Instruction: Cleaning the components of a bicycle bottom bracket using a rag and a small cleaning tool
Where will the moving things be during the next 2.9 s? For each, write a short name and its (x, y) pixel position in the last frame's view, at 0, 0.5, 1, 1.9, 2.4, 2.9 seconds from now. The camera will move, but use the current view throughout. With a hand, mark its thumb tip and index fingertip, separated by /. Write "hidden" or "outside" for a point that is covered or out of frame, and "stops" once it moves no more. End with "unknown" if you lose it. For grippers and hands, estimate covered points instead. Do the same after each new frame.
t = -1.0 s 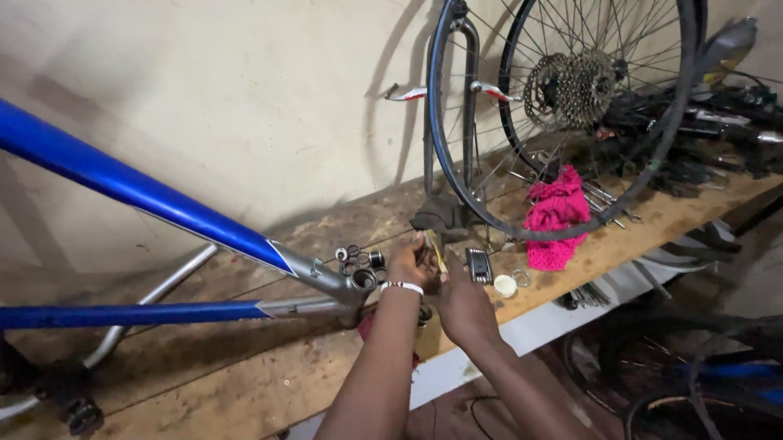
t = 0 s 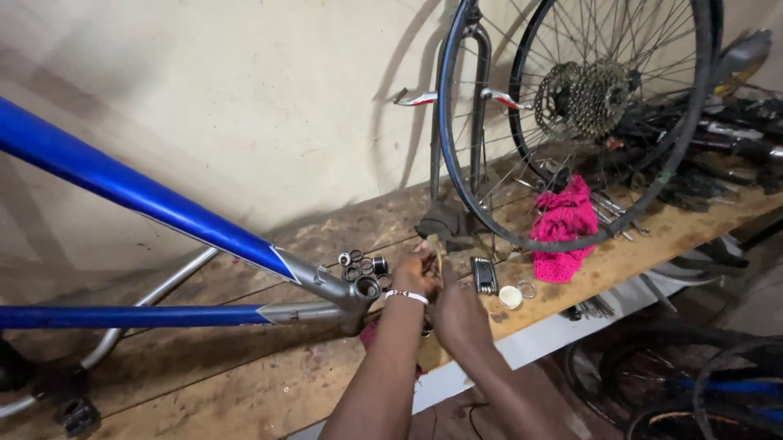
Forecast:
yellowish toothbrush: (438, 258) (446, 263) (450, 271) (449, 269) (469, 255) (460, 277)
left hand: (431, 248)/(419, 244) (433, 244)/(430, 246) (441, 251)/(439, 244) (421, 242)/(420, 238) (411, 256)/(419, 249) (434, 260)/(436, 272)
right hand: (445, 304)/(447, 260) (455, 311)/(451, 274) (456, 315)/(454, 293) (435, 294)/(430, 300) (468, 288)/(464, 286) (448, 301)/(453, 310)

